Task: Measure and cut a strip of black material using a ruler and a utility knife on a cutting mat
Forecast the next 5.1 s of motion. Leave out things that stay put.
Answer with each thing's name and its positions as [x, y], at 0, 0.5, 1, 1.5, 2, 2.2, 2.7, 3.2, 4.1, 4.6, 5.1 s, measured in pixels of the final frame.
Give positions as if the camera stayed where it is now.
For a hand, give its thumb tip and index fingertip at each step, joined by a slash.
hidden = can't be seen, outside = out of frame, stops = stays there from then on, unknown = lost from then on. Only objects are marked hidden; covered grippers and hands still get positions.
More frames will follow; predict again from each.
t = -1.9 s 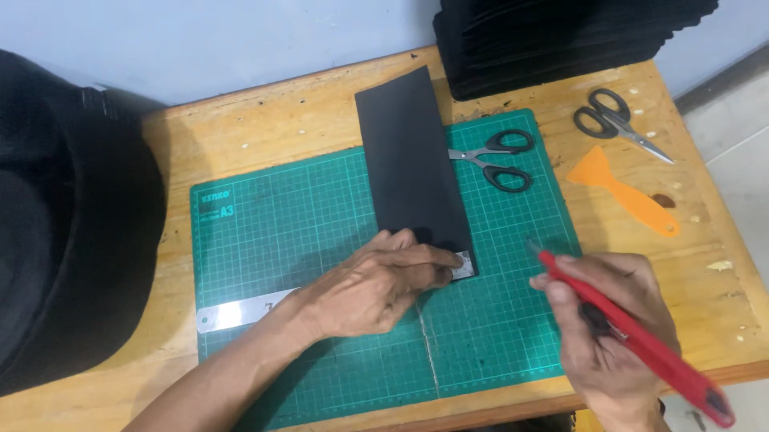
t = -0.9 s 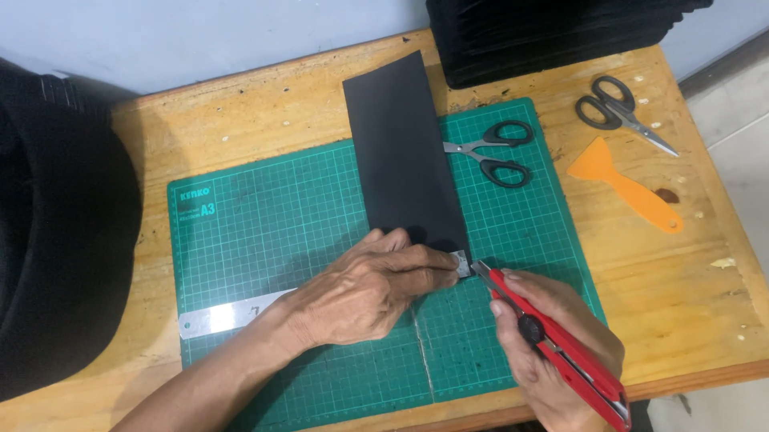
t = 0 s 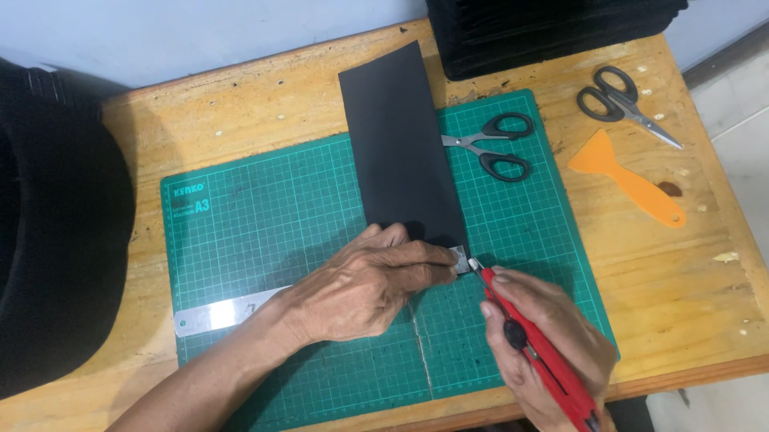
red utility knife: [541, 352] [528, 355] [521, 357] [520, 363] [527, 351] [526, 351] [521, 351] [520, 352] [530, 361] [544, 335] [553, 280]
right hand: [491, 297]/[494, 287] [481, 299]/[486, 286] [480, 302]/[490, 290] [489, 306]/[487, 297] [484, 300]/[491, 290] [485, 305]/[487, 288] [480, 297]/[488, 287] [477, 303]/[490, 286] [498, 300]/[501, 296] [515, 300]/[518, 270] [547, 284]/[522, 249]

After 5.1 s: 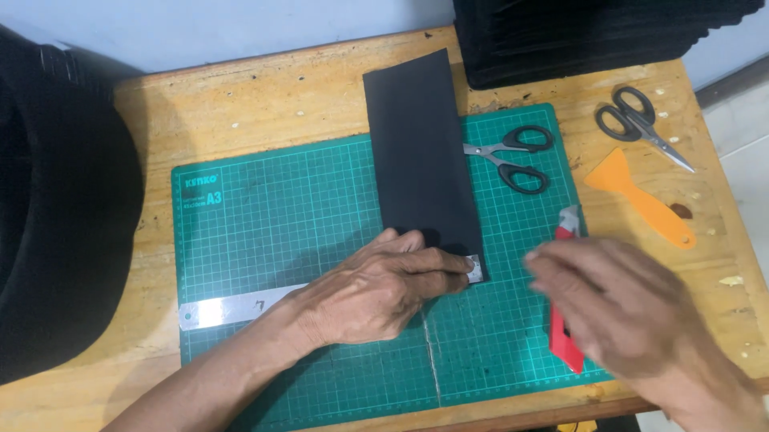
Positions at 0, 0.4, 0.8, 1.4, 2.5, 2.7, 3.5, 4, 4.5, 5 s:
steel ruler: [332, 293] [333, 294] [330, 294] [306, 287] [286, 246] [290, 241] [295, 237] stops
black rectangular strip of material: [424, 172] [424, 172] [424, 172] [401, 229] [411, 246] stops
left hand: [438, 290]/[468, 284] [439, 290]/[470, 286] [436, 296]/[436, 253] [389, 265]/[392, 262] [351, 212]/[358, 195] [344, 228]/[350, 192] [332, 244]/[351, 217] stops
right hand: [555, 297]/[535, 262] [490, 270]/[490, 279] [495, 281]/[490, 279] [487, 319]/[498, 320] [426, 202]/[417, 191] [429, 204]/[417, 189] [432, 213]/[422, 197] [436, 217]/[425, 196] [441, 197]/[428, 193] [435, 202]/[427, 195]

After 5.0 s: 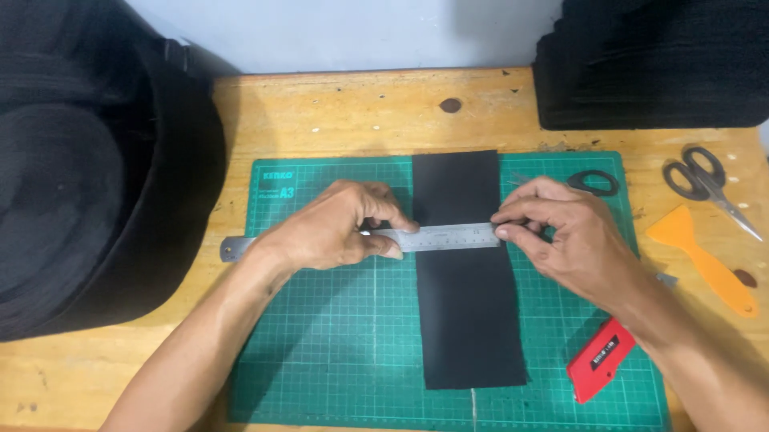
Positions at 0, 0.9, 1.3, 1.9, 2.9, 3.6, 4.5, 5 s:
steel ruler: [363, 242] [360, 242] [361, 242] [360, 244] [345, 193] [347, 227] [368, 241] [376, 241]
black rectangular strip of material: [466, 269] [466, 269] [466, 269] [466, 269] [468, 302] [466, 290] [470, 272] [470, 272]
left hand: [397, 255]/[416, 233] [396, 256]/[416, 232] [397, 257]/[417, 234] [391, 248]/[415, 231] [377, 183]/[392, 170] [371, 189]/[379, 176] [379, 195]/[376, 165] [392, 195]/[388, 177]
right hand: [498, 230]/[491, 222] [498, 233]/[491, 224] [496, 232]/[491, 225] [491, 250]/[490, 206] [487, 316]/[476, 236] [488, 277]/[500, 214] [490, 256]/[500, 201] [491, 256]/[501, 201]

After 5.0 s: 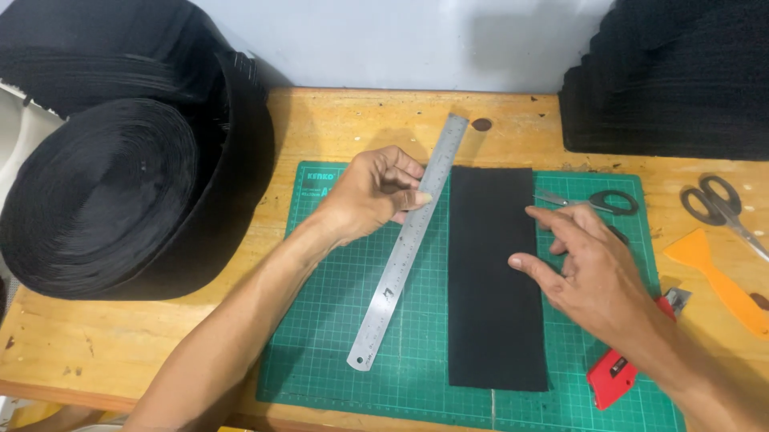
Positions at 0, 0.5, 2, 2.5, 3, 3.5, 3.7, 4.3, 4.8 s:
steel ruler: [408, 240] [437, 254] [481, 274] [477, 273] [465, 276] [463, 275] [463, 273] stops
left hand: [426, 199]/[423, 183] [446, 206]/[448, 192] [448, 221]/[452, 186] [429, 200]/[443, 187] [423, 200]/[442, 192] [438, 222]/[441, 195] [443, 237]/[440, 196] [447, 241]/[440, 196] [448, 244]/[440, 196]
right hand: [515, 262]/[527, 212] [508, 262]/[506, 240] [481, 287]/[483, 252] [477, 300]/[477, 238] [464, 307]/[464, 244] [465, 306]/[463, 245] [470, 320]/[463, 242] [469, 328]/[462, 240] [469, 329]/[465, 242]

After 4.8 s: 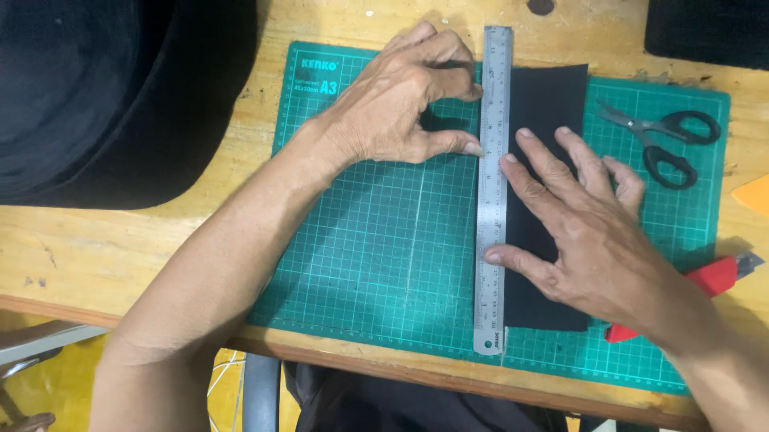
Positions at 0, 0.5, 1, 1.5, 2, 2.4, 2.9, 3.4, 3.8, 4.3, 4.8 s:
steel ruler: [493, 192] [494, 200] [493, 200] [493, 200] [503, 189] [528, 163] [579, 119] [673, 68] [639, 100] [549, 137] [496, 171]
black rectangular strip of material: [532, 198] [532, 198] [532, 198] [532, 198] [532, 198] [534, 202] [518, 174] [509, 163] [483, 140] [472, 175] [482, 206]
left hand: [481, 161]/[479, 97] [444, 83]/[460, 84] [434, 89]/[486, 80] [443, 91]/[487, 79] [478, 118]/[485, 79] [511, 182]/[487, 82] [496, 155]/[496, 71] [457, 184]/[525, 104] [475, 61]/[395, 63] [479, 199]/[471, 88] [485, 215]/[464, 128]
right hand: [491, 262]/[501, 161] [492, 258]/[502, 158] [491, 258]/[499, 159] [493, 256]/[497, 159] [506, 242]/[500, 158] [522, 208]/[566, 137] [595, 161]/[591, 143] [677, 120]/[666, 94] [642, 137]/[636, 122] [541, 208]/[557, 158] [493, 254]/[505, 196]

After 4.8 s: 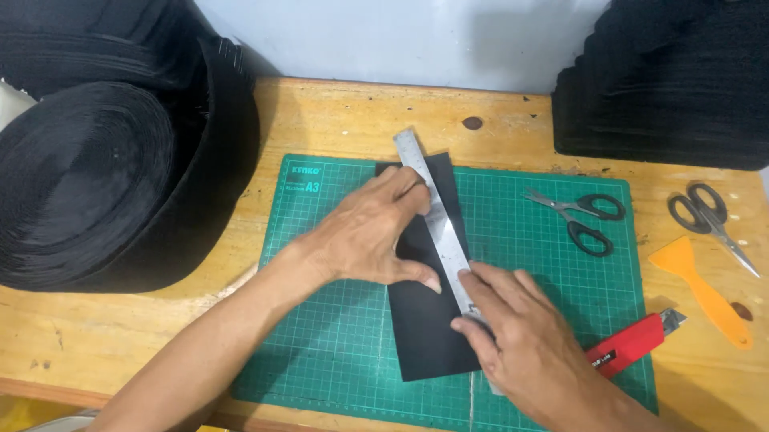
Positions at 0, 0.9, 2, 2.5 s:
steel ruler: [449, 252] [456, 283] [462, 288] [463, 290]
left hand: [439, 289]/[420, 219] [446, 298]/[449, 203] [456, 299]/[463, 199] [457, 303]/[461, 201]
right hand: [454, 324]/[459, 273] [446, 417]/[467, 372] outside/[463, 380] outside/[466, 383]

